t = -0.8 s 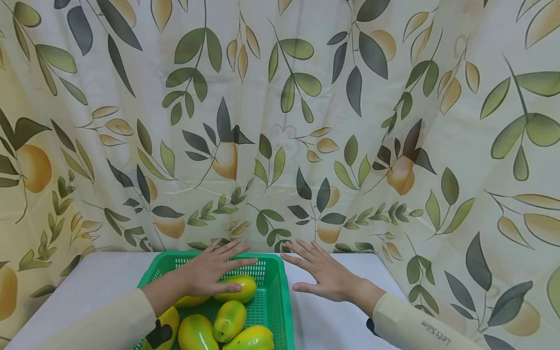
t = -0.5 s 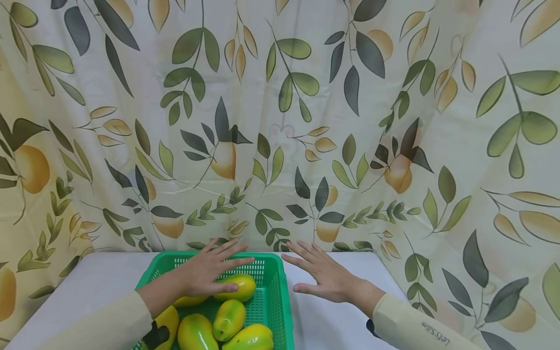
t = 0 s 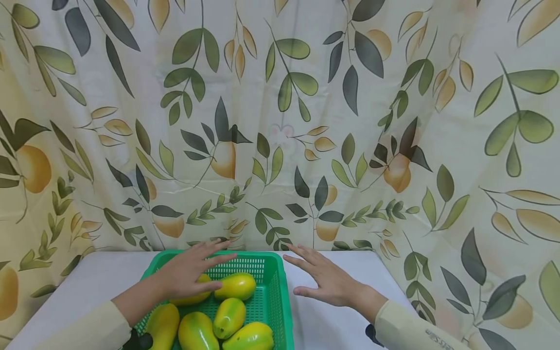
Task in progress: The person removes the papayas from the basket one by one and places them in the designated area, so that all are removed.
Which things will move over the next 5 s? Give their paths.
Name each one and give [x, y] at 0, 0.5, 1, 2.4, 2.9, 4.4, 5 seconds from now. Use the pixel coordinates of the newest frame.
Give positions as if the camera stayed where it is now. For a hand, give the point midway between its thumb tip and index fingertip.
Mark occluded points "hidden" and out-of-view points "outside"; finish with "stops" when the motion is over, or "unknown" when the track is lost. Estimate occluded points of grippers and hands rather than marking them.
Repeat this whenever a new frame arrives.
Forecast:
left hand: [238, 269] [215, 270] [186, 268] [144, 285] [144, 291] [147, 294] [147, 294]
right hand: [299, 272] [296, 278] [288, 288] [263, 312] [259, 320] [259, 335] [259, 340]

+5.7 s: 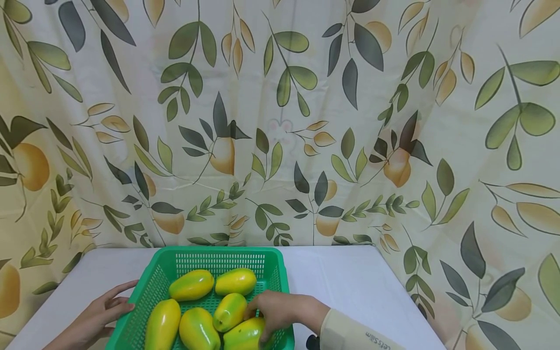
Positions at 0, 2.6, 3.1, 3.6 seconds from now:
yellow-green papaya: [246, 335] [254, 316] [260, 302] [268, 288]
right hand: [261, 332] [271, 308] [275, 296] [282, 281]

